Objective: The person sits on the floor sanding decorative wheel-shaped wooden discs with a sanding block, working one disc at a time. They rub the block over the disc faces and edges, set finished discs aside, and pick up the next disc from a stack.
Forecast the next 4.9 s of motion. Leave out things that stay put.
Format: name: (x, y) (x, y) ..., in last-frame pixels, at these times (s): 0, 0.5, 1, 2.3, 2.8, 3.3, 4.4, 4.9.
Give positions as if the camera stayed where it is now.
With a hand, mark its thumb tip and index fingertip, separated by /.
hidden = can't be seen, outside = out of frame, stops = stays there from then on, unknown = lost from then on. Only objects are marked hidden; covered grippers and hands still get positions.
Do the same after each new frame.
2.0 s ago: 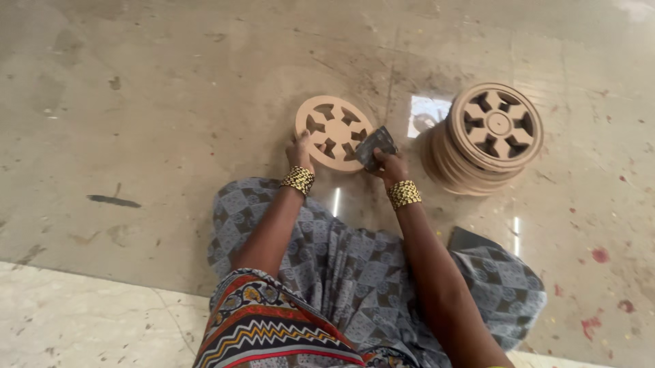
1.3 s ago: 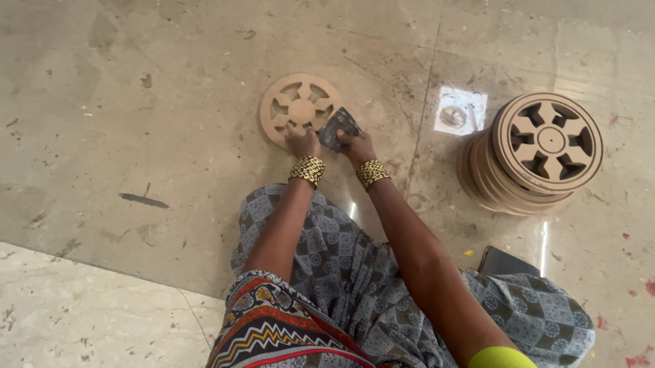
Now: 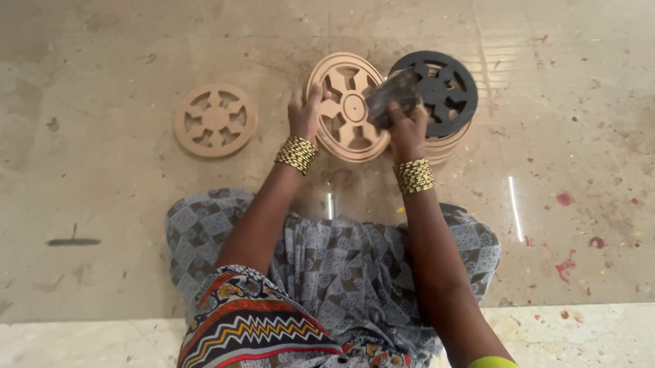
tan wooden wheel disc: (351, 107) (332, 132) (330, 146) (328, 152) (323, 160) (319, 153) (323, 142) (328, 149)
dark sanding block: (392, 99) (329, 129) (346, 108) (346, 117) (363, 141) (328, 135) (316, 158) (335, 136)
left hand: (317, 82)/(321, 87) (319, 107)/(318, 105) (337, 134)/(320, 118) (328, 149)/(321, 135) (318, 153)/(307, 141) (327, 154)/(322, 141) (305, 125)/(294, 111) (322, 127)/(320, 119)
right hand: (387, 106)/(391, 96) (329, 145)/(332, 127) (339, 125)/(341, 104) (348, 124)/(339, 115) (352, 140)/(354, 126) (332, 130)/(326, 118) (320, 166)/(313, 144) (329, 148)/(336, 127)

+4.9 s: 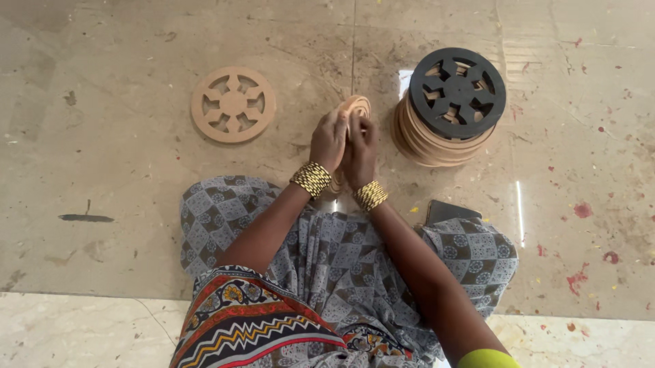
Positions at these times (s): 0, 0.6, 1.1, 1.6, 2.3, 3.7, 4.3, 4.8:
tan wooden wheel disc: (348, 138) (352, 141) (339, 138) (339, 136) (345, 139) (342, 122) (335, 140) (337, 143)
dark sanding block: (355, 125) (369, 130) (348, 157) (348, 144) (361, 140) (380, 118) (377, 125) (350, 122)
left hand: (344, 115)/(341, 106) (353, 117)/(352, 106) (330, 106)/(324, 96) (323, 106)/(319, 96) (339, 109)/(334, 98) (325, 102)/(314, 78) (331, 113)/(318, 85) (327, 105)/(332, 108)
right hand: (349, 137)/(358, 116) (361, 136)/(362, 127) (340, 161)/(349, 138) (343, 156)/(347, 136) (357, 147)/(359, 124) (374, 127)/(384, 123) (380, 126)/(377, 119) (345, 140)/(346, 115)

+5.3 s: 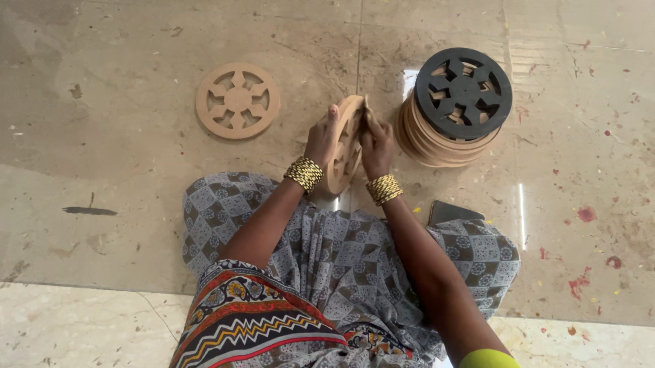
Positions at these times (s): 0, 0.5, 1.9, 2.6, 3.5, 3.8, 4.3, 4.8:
tan wooden wheel disc: (345, 143) (348, 147) (347, 141) (360, 135) (355, 127) (349, 129) (346, 114) (361, 120)
dark sanding block: (366, 116) (360, 112) (349, 126) (376, 94) (362, 107) (356, 109) (341, 129) (383, 89)
left hand: (335, 107)/(346, 114) (357, 137)/(359, 126) (330, 108)/(343, 118) (366, 130)/(364, 103) (352, 100)/(350, 97) (342, 101)/(340, 98) (326, 80)/(310, 65) (350, 107)/(336, 101)
right hand: (362, 130)/(364, 112) (366, 130)/(358, 115) (351, 141)/(349, 119) (385, 111)/(380, 91) (361, 122)/(369, 97) (362, 125)/(361, 98) (333, 145)/(340, 118) (394, 97)/(393, 83)

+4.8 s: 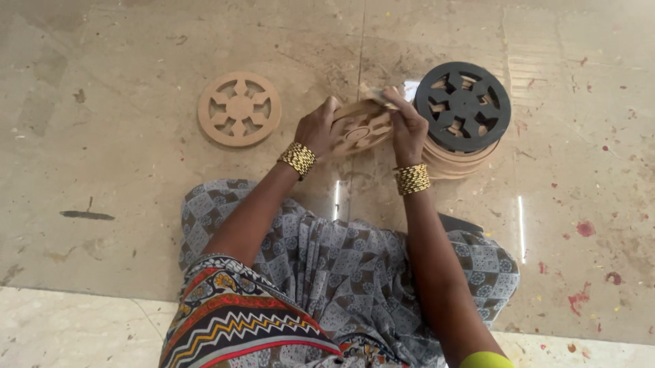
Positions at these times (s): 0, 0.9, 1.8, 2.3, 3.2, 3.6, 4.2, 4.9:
tan wooden wheel disc: (360, 129) (352, 137) (355, 134) (356, 118) (354, 120) (352, 119) (354, 117) (383, 100)
dark sanding block: (383, 99) (365, 113) (358, 99) (352, 129) (337, 90) (369, 96) (361, 79) (355, 110)
left hand: (350, 117)/(336, 110) (330, 100)/(327, 86) (343, 89)/(350, 91) (359, 139)/(377, 119) (346, 102)/(358, 85) (364, 106)/(381, 89) (369, 88)/(386, 66) (359, 118)/(375, 101)
right hand: (394, 108)/(393, 94) (369, 122)/(371, 110) (358, 134)/(379, 105) (407, 119)/(399, 112) (404, 119)/(387, 112) (407, 120)/(391, 112) (415, 118)/(393, 111) (444, 117)/(417, 105)

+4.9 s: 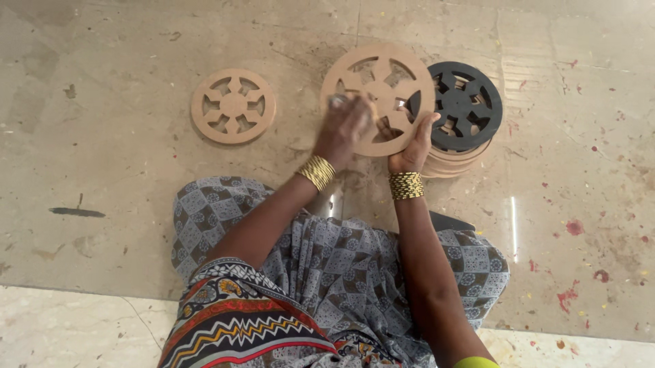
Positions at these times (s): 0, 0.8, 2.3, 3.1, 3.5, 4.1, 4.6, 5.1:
tan wooden wheel disc: (378, 99) (360, 105) (364, 105) (339, 108) (267, 109) (235, 108) stops
dark sanding block: (349, 109) (352, 96) (364, 108) (345, 140) (267, 128) (253, 125) (340, 122) (415, 123)
left hand: (353, 117)/(370, 100) (348, 101)/(372, 92) (369, 123)/(382, 110) (346, 156)/(362, 138) (273, 134)/(284, 115) (257, 122)/(263, 112) (335, 108)/(335, 107) (409, 110)/(406, 116)
right hand: (438, 117)/(411, 105) (422, 116)/(399, 103) (423, 117)/(400, 103) (386, 111)/(371, 101) (307, 101)/(291, 94) (278, 98)/(263, 108) (338, 124)/(340, 118) (416, 127)/(432, 122)

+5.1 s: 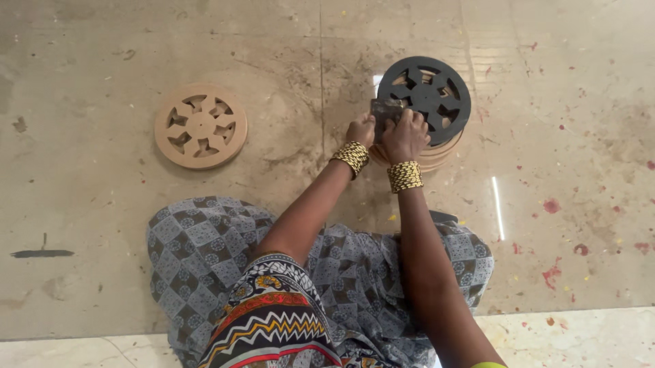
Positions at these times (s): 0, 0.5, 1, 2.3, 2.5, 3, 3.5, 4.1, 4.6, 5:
black wheel disc: (424, 99) (384, 122) (330, 127) (313, 135) (305, 138) (312, 146) (336, 127) (320, 120) (306, 124) (302, 131)
dark sanding block: (386, 118) (353, 130) (340, 115) (340, 134) (333, 138) (320, 114) (296, 109) (333, 123) (317, 108) (340, 114)
left hand: (378, 105)/(376, 111) (336, 106)/(347, 115) (300, 101)/(298, 84) (329, 121)/(323, 112) (313, 110)/(308, 104) (312, 107)/(307, 107) (292, 98)/(290, 105) (314, 128)/(330, 107) (309, 116)/(320, 91) (322, 126)/(345, 106)
right hand: (387, 122)/(403, 114) (355, 129)/(359, 125) (345, 117)/(342, 104) (336, 123)/(336, 117) (336, 126)/(334, 121) (329, 129)/(327, 119) (348, 122)/(358, 110) (360, 123)/(356, 117) (359, 120)/(345, 116) (367, 114)/(341, 110)

